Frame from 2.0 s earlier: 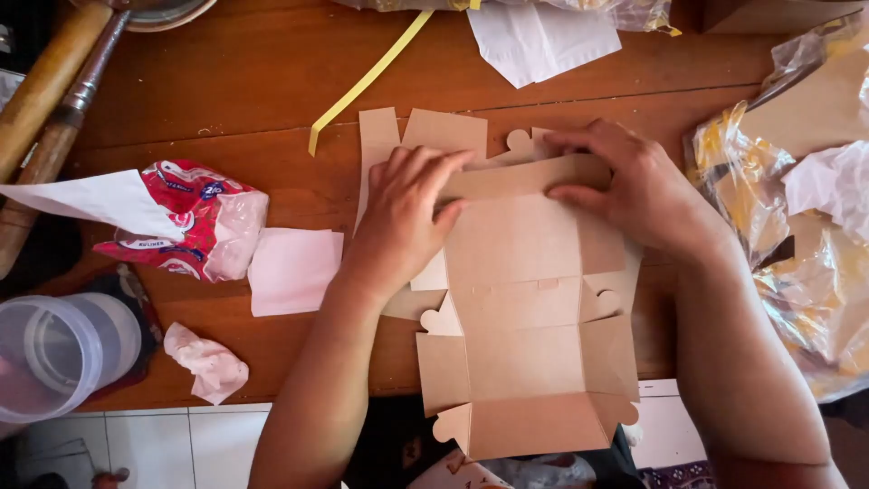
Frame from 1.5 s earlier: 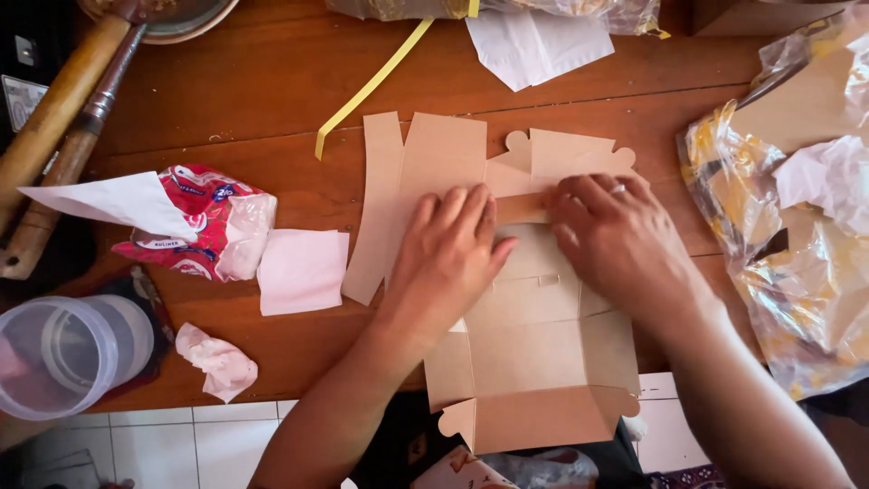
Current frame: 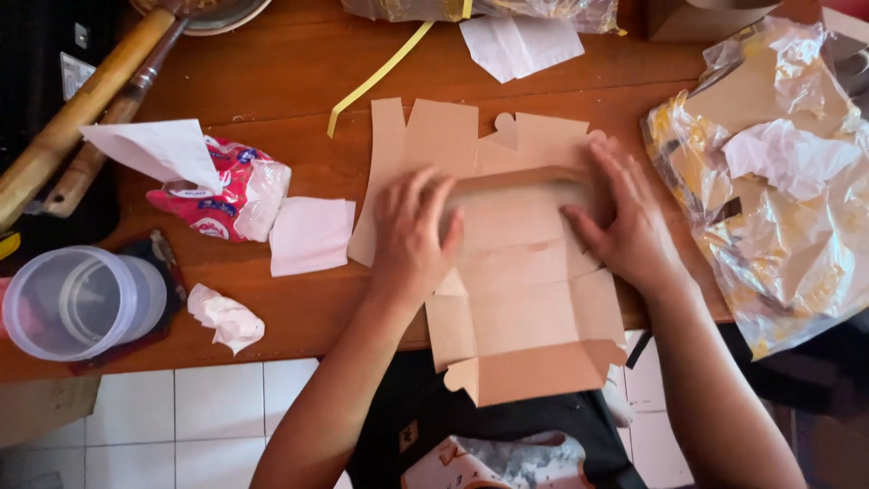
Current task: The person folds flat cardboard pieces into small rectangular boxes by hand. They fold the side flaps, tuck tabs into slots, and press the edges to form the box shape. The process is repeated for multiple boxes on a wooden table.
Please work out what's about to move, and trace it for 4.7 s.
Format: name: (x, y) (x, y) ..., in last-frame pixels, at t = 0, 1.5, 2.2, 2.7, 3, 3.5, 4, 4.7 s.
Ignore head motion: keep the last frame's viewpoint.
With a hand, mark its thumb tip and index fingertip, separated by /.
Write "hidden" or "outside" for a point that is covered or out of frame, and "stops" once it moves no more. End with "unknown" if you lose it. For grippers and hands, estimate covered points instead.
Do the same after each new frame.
brown cardboard box: (523, 283) (500, 268) (517, 152) (495, 158) (468, 170) (459, 169) (462, 171) (537, 188)
left hand: (458, 213)/(452, 179) (557, 227)/(545, 211) (593, 152)/(592, 138) (541, 170)/(537, 160) (529, 175)/(523, 168) (540, 171)/(533, 167) (542, 172)/(540, 153) (528, 176)/(541, 142)
right hand: (566, 210)/(593, 141) (569, 211)/(584, 202) (610, 136)/(612, 130) (556, 153)/(568, 147) (541, 167)/(552, 163) (543, 172)/(556, 161) (552, 177)/(562, 170) (637, 133)/(637, 128)

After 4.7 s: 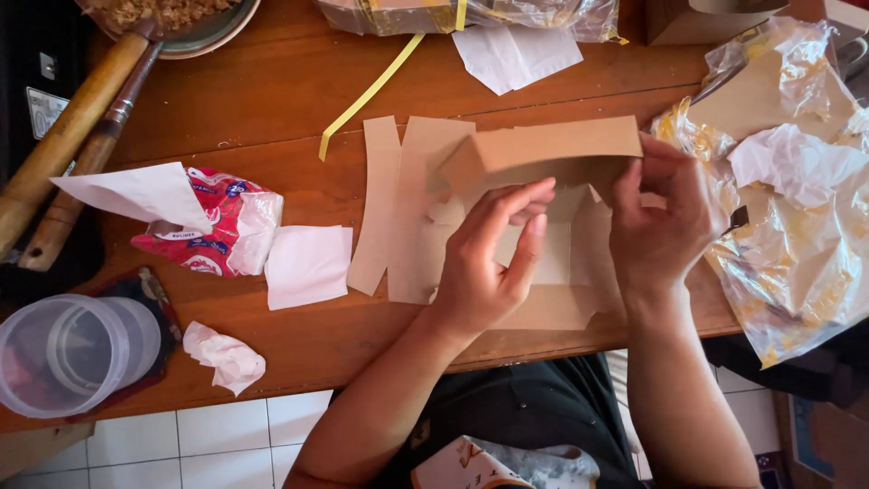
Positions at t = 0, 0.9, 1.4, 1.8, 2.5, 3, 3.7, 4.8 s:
brown cardboard box: (540, 217) (511, 217) (507, 198) (510, 201) (510, 186) (519, 177) (526, 186) (488, 251)
left hand: (536, 219)/(548, 184) (450, 183)/(446, 170) (461, 193)/(462, 180) (463, 196)/(464, 185) (474, 204)/(467, 196) (473, 189)/(459, 183) (496, 209)/(434, 141) (435, 185)/(391, 134)
right hand: (643, 161)/(644, 156) (515, 191)/(524, 195) (498, 203)/(508, 196) (498, 206)/(510, 202) (510, 191)/(508, 188) (498, 192)/(504, 182) (499, 197)/(504, 192) (541, 187)/(540, 164)

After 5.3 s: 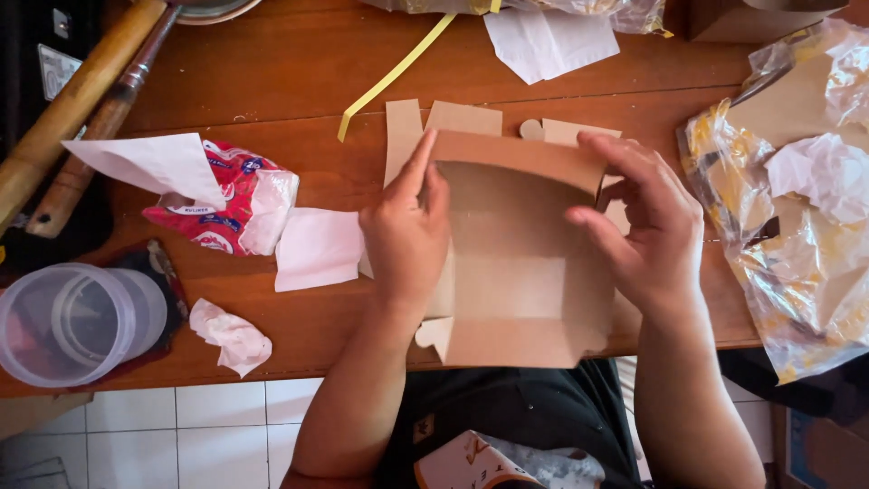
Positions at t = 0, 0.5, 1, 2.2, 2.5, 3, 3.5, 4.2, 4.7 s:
brown cardboard box: (516, 249) (557, 159) (570, 108) (522, 153) (505, 158) (502, 170) (489, 158) (421, 142) (447, 152)
left hand: (427, 170)/(429, 135) (458, 177)/(439, 135) (528, 223)/(541, 208) (505, 204)/(515, 196) (501, 203)/(512, 197) (502, 206)/(513, 204) (506, 205)/(521, 169) (450, 195)/(442, 150) (498, 208)/(512, 204)
right hand: (567, 209)/(594, 141) (628, 182)/(628, 197) (609, 162)/(612, 173) (542, 159)/(548, 155) (553, 190)/(533, 178) (565, 211)/(531, 195) (542, 202)/(545, 190) (515, 268)/(492, 223) (526, 221)/(548, 212)

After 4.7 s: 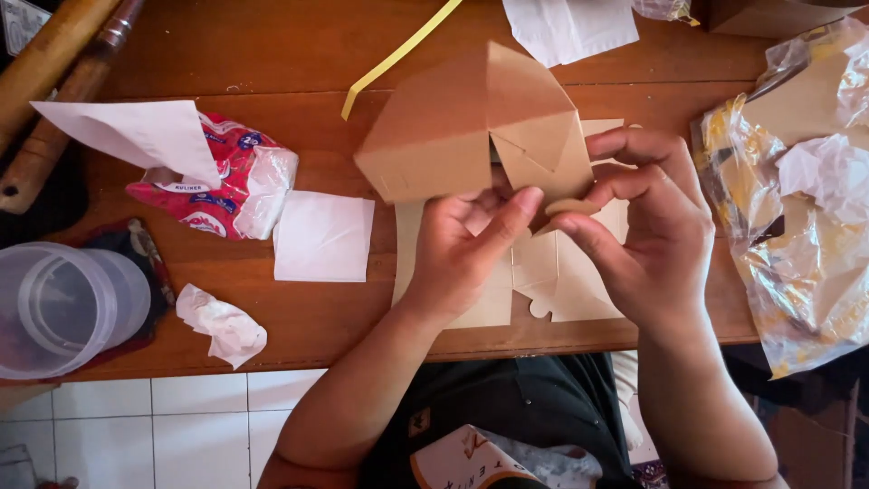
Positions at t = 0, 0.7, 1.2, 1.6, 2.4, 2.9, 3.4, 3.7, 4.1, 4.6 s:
brown cardboard box: (478, 136) (485, 146) (480, 148) (478, 153) (626, 191) (600, 239) (592, 244) (587, 249) (584, 259) (587, 261)
left hand: (531, 198)/(543, 195) (536, 197)/(542, 199) (537, 194)/(543, 185) (540, 197)/(562, 196) (525, 218)/(568, 198) (601, 168)/(591, 170) (568, 193)/(562, 166) (593, 241)/(583, 241) (595, 246)/(592, 246) (601, 251)/(599, 250)
right hand: (560, 214)/(582, 205) (575, 193)/(625, 165) (572, 189)/(596, 176) (588, 186)/(585, 175) (752, 154)/(710, 128) (628, 251)/(660, 145) (670, 233)/(648, 187) (629, 240)/(635, 213) (610, 228)/(617, 216) (615, 219)/(628, 207)

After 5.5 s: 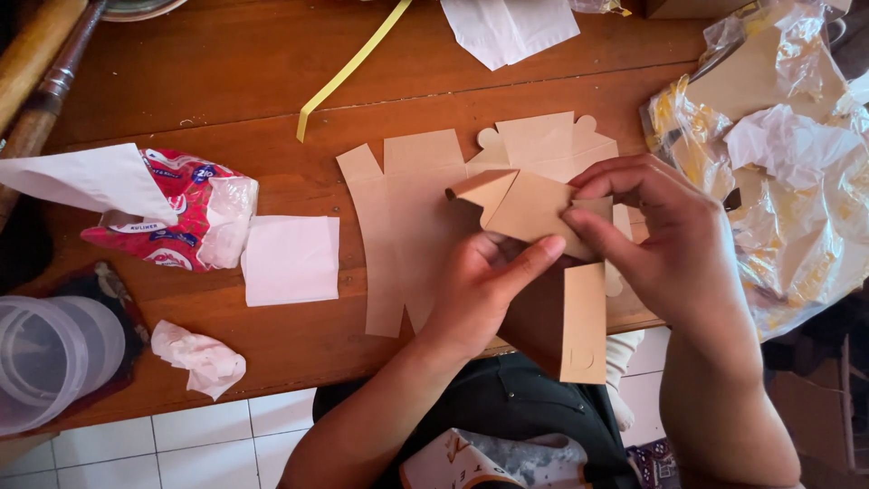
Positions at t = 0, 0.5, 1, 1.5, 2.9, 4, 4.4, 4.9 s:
brown cardboard box: (540, 261) (537, 269) (533, 246) (546, 259) (544, 272) (529, 284) (526, 197) (518, 213)
left hand: (555, 244)/(566, 226) (561, 256)/(556, 235) (610, 273)/(604, 274) (587, 260)/(564, 261) (562, 250)/(549, 249) (558, 249)/(541, 238) (532, 295)/(554, 288) (423, 196)/(395, 165)
right hand: (573, 214)/(583, 206) (578, 223)/(583, 218) (605, 179)/(604, 179) (617, 232)/(596, 202) (577, 229)/(576, 180) (577, 238)/(569, 200) (653, 127)/(645, 92) (607, 137)/(583, 131)

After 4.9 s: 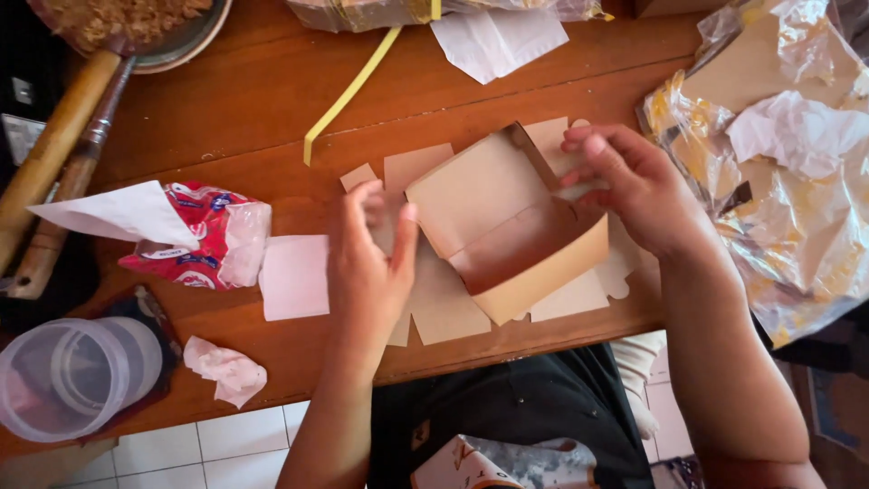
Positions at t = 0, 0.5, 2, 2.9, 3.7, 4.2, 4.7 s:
brown cardboard box: (505, 221) (497, 240) (497, 233) (506, 239) (531, 251) (487, 166) (473, 129)
left hand: (412, 211)/(385, 184) (419, 197)/(429, 156) (449, 192)/(456, 134) (449, 198)/(435, 161) (437, 251)/(448, 218) (440, 229)/(427, 246) (435, 202)/(404, 184)
right hand: (590, 142)/(569, 137) (562, 189)/(548, 158) (516, 182)/(496, 138) (527, 219)/(547, 161) (588, 229)/(559, 197) (535, 209)/(575, 214) (529, 173)/(531, 160)

